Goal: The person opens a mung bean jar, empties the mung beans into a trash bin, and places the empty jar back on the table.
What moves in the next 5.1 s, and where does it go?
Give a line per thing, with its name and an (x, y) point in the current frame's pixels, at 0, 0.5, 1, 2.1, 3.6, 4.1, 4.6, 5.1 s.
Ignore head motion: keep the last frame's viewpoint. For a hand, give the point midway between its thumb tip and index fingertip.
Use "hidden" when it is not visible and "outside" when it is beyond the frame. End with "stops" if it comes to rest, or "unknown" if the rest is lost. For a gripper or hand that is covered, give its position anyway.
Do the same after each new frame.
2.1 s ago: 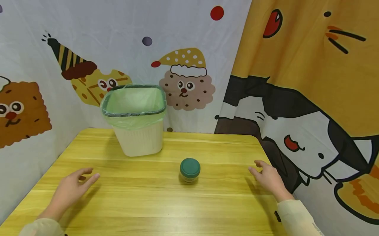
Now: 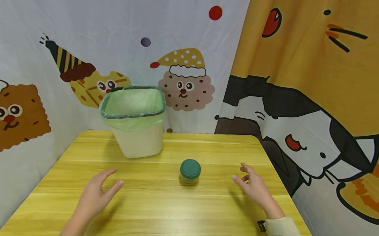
small clear glass jar: (190, 178) (190, 178) (190, 178) (191, 178) (213, 164) (211, 170) (202, 177) (198, 182)
dark green jar lid: (190, 168) (190, 168) (190, 168) (191, 169) (213, 152) (206, 159) (196, 166) (191, 171)
left hand: (119, 177) (127, 180) (136, 184) (140, 188) (143, 188) (150, 186) (172, 178) (181, 173)
right hand: (238, 171) (227, 174) (210, 177) (191, 175) (211, 157) (212, 164) (202, 171) (199, 177)

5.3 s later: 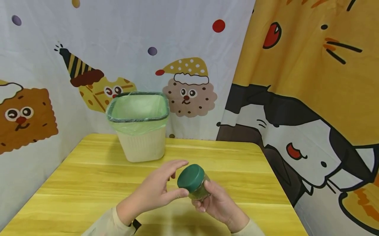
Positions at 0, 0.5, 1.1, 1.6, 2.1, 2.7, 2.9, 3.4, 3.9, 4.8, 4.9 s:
small clear glass jar: (198, 187) (198, 198) (198, 194) (200, 198) (199, 200) (198, 195) (198, 191) (196, 198) (197, 196) (200, 186) (201, 186)
dark green jar lid: (191, 178) (191, 185) (191, 182) (193, 186) (192, 189) (190, 186) (190, 183) (191, 186) (191, 185) (192, 178) (192, 178)
left hand: (190, 178) (200, 183) (198, 178) (197, 186) (196, 190) (194, 187) (193, 184) (192, 186) (192, 185) (194, 178) (194, 178)
right hand: (198, 183) (195, 192) (192, 187) (199, 190) (197, 194) (193, 190) (193, 185) (194, 190) (193, 188) (196, 183) (196, 183)

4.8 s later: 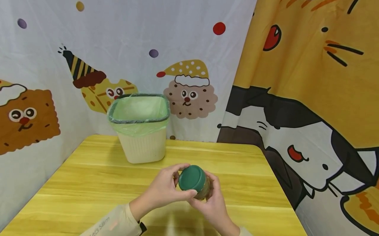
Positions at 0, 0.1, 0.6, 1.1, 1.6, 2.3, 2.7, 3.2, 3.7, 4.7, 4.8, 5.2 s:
small clear glass jar: (200, 187) (200, 187) (198, 195) (198, 195) (198, 193) (197, 192) (207, 188) (236, 183) (237, 186) stops
dark green jar lid: (192, 180) (192, 179) (190, 187) (189, 188) (185, 181) (183, 180) (156, 178) (122, 189) (119, 191) (112, 194) (110, 196) (110, 196)
green mung beans: hidden hidden hidden hidden (198, 191) (197, 190) (206, 186) (234, 180) (235, 183) stops
left hand: (193, 179) (194, 179) (192, 188) (193, 189) (189, 182) (186, 179) (160, 177) (122, 190) (118, 194) (115, 195) (117, 186) (128, 142)
right hand: (196, 184) (196, 184) (192, 190) (190, 193) (193, 191) (194, 191) (204, 186) (233, 180) (234, 184) stops

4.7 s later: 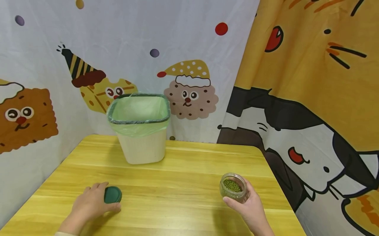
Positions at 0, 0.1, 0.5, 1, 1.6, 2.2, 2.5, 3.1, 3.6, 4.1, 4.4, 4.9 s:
small clear glass jar: (233, 188) (234, 188) (235, 187) (236, 188) (234, 183) (209, 126) (190, 103) (169, 90) (164, 93) stops
green mung beans: (232, 186) (232, 185) (233, 185) (234, 185) (232, 181) (207, 124) (192, 105) (168, 96) (159, 101) stops
left hand: (114, 196) (116, 188) (128, 143) (144, 124) (142, 122) (142, 125) (141, 126) (142, 127) (143, 128) (146, 129) stops
right hand: (231, 186) (231, 186) (233, 186) (233, 186) (230, 180) (206, 126) (190, 104) (169, 89) (164, 93) stops

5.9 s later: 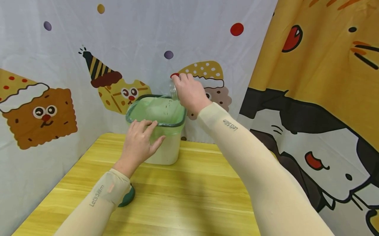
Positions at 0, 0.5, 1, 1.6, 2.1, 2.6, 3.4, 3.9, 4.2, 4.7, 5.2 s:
small clear glass jar: (176, 89) (174, 87) (173, 89) (171, 93) (167, 94) (167, 94) (169, 90) (173, 84) (180, 82) (200, 87) (233, 98)
right hand: (178, 85) (176, 80) (174, 80) (168, 85) (166, 90) (166, 90) (170, 85) (173, 83) (180, 80) (200, 84) (230, 96)

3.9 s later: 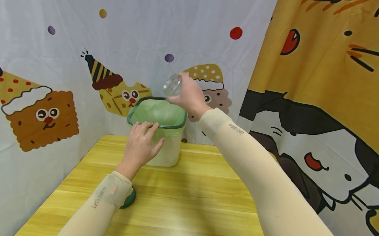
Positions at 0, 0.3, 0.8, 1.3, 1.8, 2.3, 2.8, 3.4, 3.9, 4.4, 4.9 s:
small clear glass jar: (174, 87) (181, 84) (200, 89) (233, 100) (264, 120) (280, 145) (281, 172) (278, 191) (267, 199) (255, 202) (249, 201)
left hand: (161, 132) (161, 132) (160, 131) (159, 131) (154, 131) (142, 148) (143, 169) (145, 180) (151, 186) (156, 190) (157, 191)
right hand: (173, 86) (181, 82) (200, 86) (229, 98) (261, 118) (274, 142) (277, 169) (277, 187) (265, 196) (253, 200) (247, 200)

